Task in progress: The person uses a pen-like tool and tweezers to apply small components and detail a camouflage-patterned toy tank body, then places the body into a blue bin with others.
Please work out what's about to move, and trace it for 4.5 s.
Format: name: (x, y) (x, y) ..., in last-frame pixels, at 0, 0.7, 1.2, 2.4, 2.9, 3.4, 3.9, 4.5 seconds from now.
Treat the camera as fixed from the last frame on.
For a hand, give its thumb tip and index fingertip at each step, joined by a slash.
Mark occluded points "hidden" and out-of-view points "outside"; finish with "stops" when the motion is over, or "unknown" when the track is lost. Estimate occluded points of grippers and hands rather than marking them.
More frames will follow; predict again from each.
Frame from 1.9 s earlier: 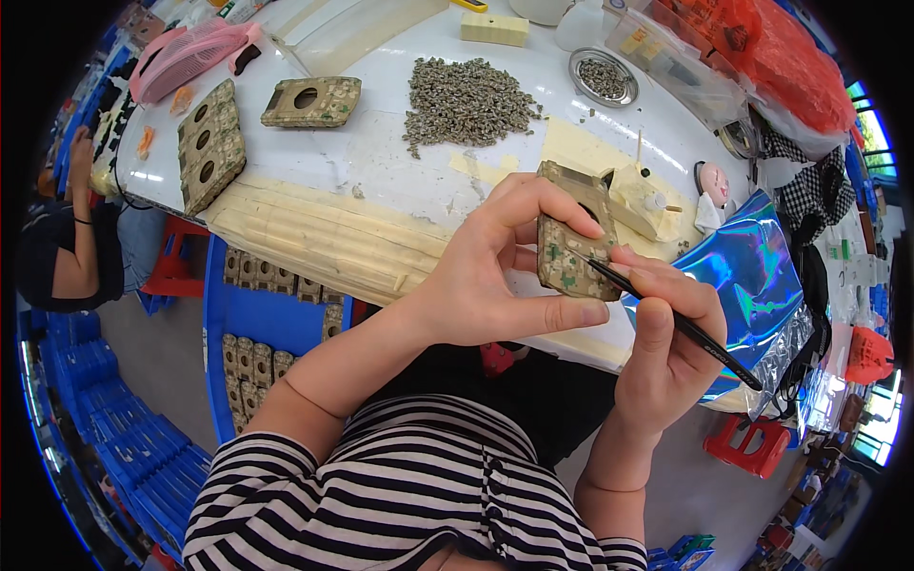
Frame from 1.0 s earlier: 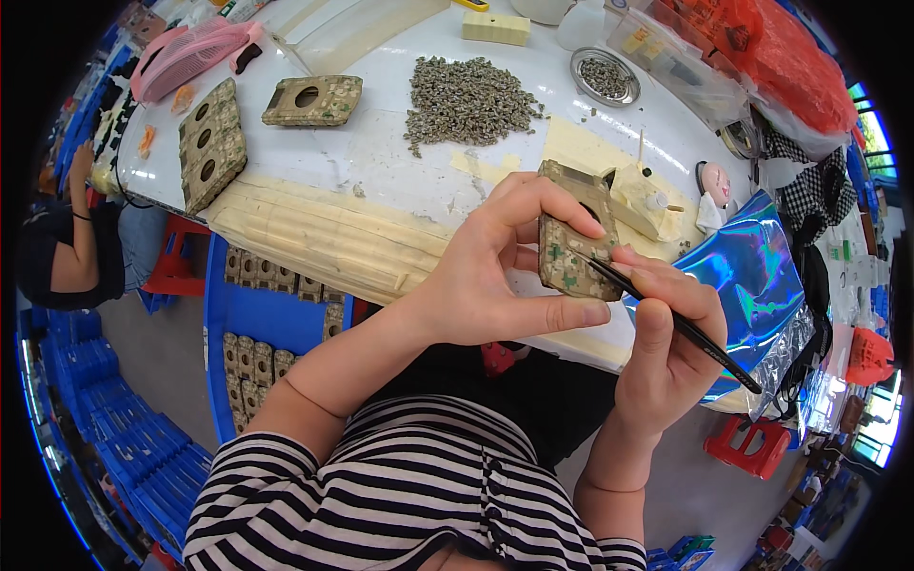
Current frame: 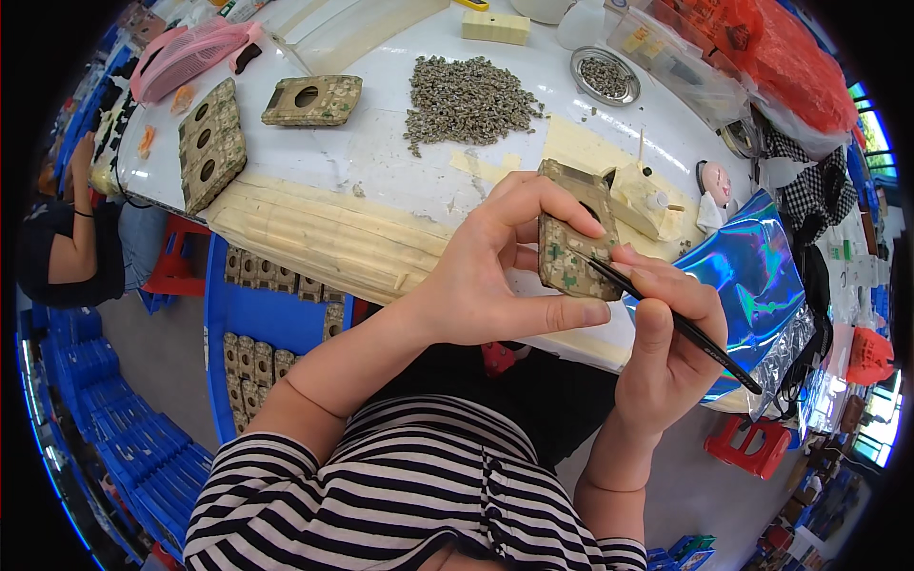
black tweezers: (674, 321) (675, 321) (678, 317) (694, 263) (711, 314) (692, 303) (690, 303) (688, 253)
needle applicator with wooden handle: (673, 207) (673, 207) (673, 207) (668, 204) (669, 264) (646, 257) (644, 256) (667, 194)
right hand: (632, 302)/(638, 276) (630, 302)/(638, 276) (649, 301)/(646, 276) (680, 209)/(691, 207) (683, 259)/(684, 252) (660, 250)/(660, 251) (663, 249)/(661, 249) (679, 196)/(690, 195)

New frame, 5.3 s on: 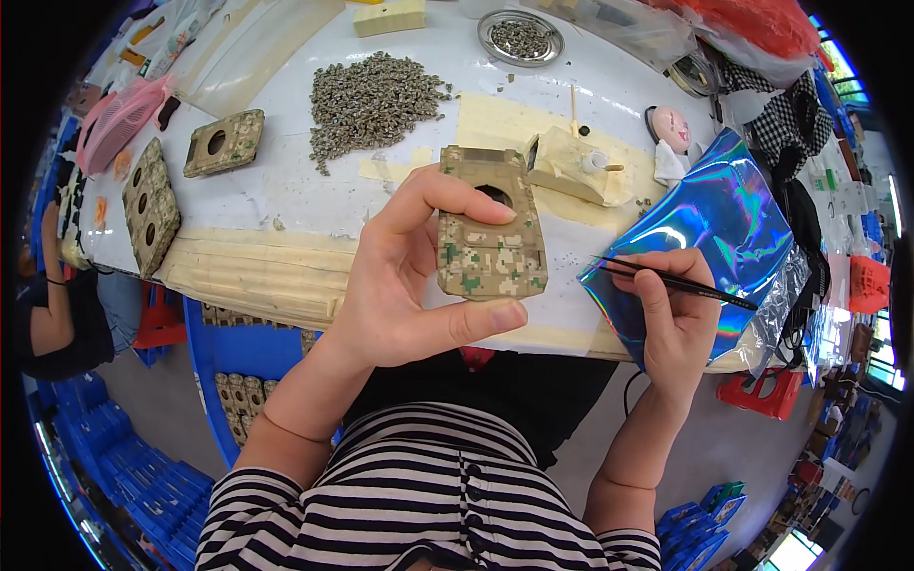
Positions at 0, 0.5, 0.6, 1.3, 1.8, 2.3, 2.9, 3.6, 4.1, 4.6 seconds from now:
black tweezers: (678, 283) (661, 323) (661, 323) (662, 306) (664, 297) (665, 296) (694, 278) (662, 264) stops
right hand: (640, 273)/(641, 262) (623, 296)/(628, 293) (620, 295)/(625, 293) (627, 290)/(628, 281) (622, 286)/(623, 277) (626, 284)/(625, 278) (626, 269)/(632, 250) (567, 262)/(582, 242) stops

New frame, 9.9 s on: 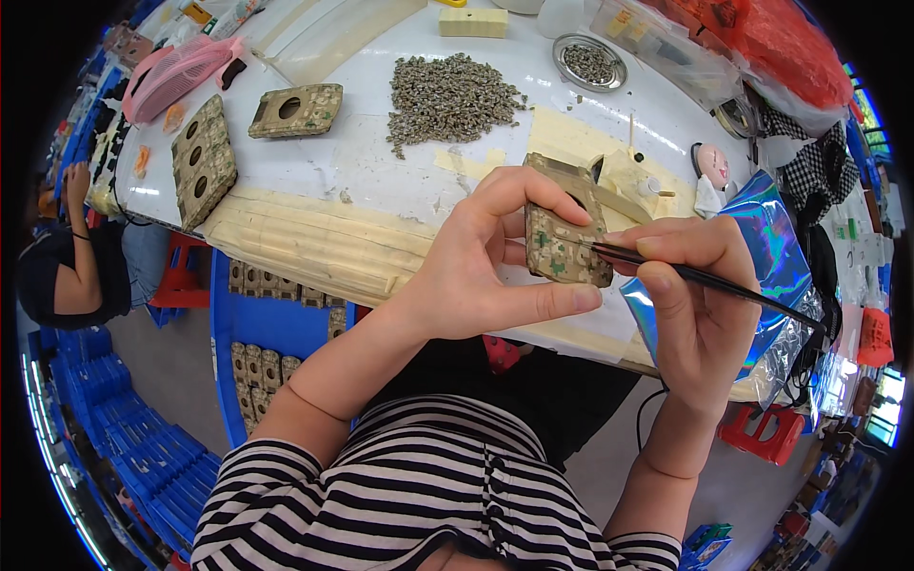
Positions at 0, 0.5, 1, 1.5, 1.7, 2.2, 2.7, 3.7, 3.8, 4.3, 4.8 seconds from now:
black tweezers: (704, 278) (703, 279) (704, 278) (732, 274) (760, 286) (746, 291) (697, 245) (712, 277) (712, 277) (708, 275) (712, 241)
needle applicator with wooden handle: (664, 194) (664, 194) (664, 194) (664, 194) (664, 194) (664, 194) (667, 188) (668, 248) (665, 249) (659, 247) (686, 179)
right hand: (627, 266)/(644, 249) (627, 267)/(645, 249) (627, 268)/(644, 246) (690, 263)/(695, 233) (748, 277)/(740, 242) (724, 234)/(721, 230) (671, 199)/(684, 192) (693, 246)/(680, 233) (688, 246)/(677, 236) (680, 244)/(672, 239) (695, 181)/(705, 187)

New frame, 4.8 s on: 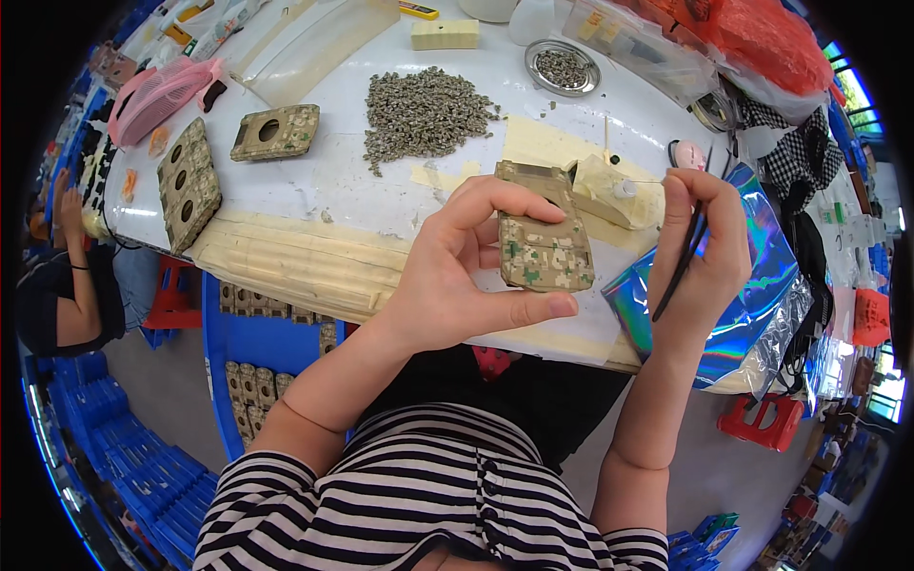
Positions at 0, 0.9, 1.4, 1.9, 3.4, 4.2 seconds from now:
black tweezers: (691, 240) (689, 335) (691, 298) (688, 296) (720, 265) (707, 277)
needle applicator with wooden handle: (660, 181) (638, 196) stops
left hand: (564, 311)/(555, 219) (563, 315)/(539, 201) (563, 307)/(542, 201) (561, 308)/(544, 203) (569, 314)/(561, 226) (573, 302)/(558, 218)
right hand: (672, 181)/(682, 187) (652, 318)/(663, 303) (642, 294)/(646, 283) (639, 292)/(646, 283) (665, 249)/(670, 241) (624, 253)/(640, 249)

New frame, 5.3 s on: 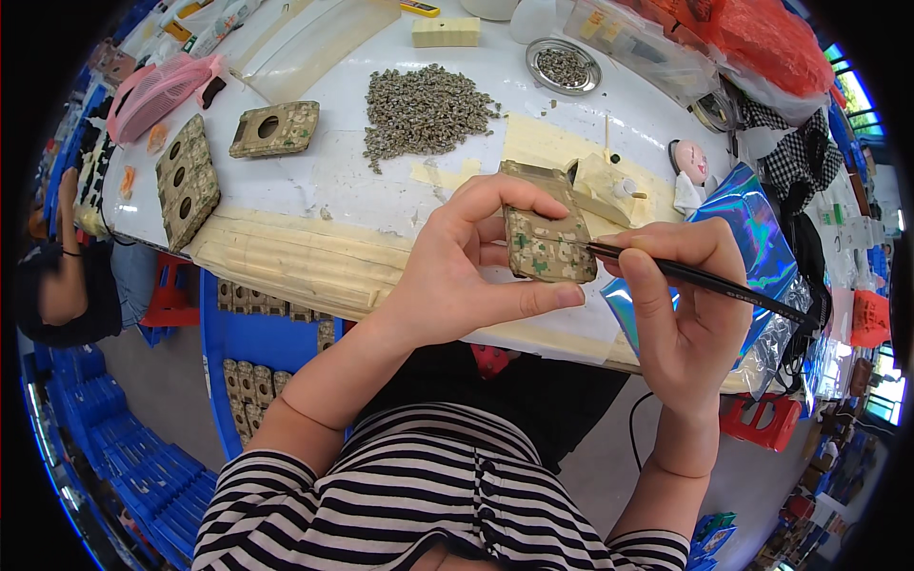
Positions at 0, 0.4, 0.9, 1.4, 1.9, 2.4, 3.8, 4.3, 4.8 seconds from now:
black tweezers: (703, 278) (702, 280) (702, 280) (713, 272) (752, 285) (676, 242) (687, 269) (685, 269) (727, 257)
needle applicator with wooden handle: (637, 194) (637, 194) (637, 194) (637, 194) (637, 194) (641, 190) (636, 232) (632, 231) (693, 202)
right hand: (618, 257)/(636, 244) (616, 259)/(634, 245) (617, 259)/(635, 245) (640, 256)/(659, 238) (732, 230)/(724, 219) (649, 203)/(659, 189) (652, 226)/(642, 215) (649, 224)/(638, 218) (698, 198)/(692, 197)

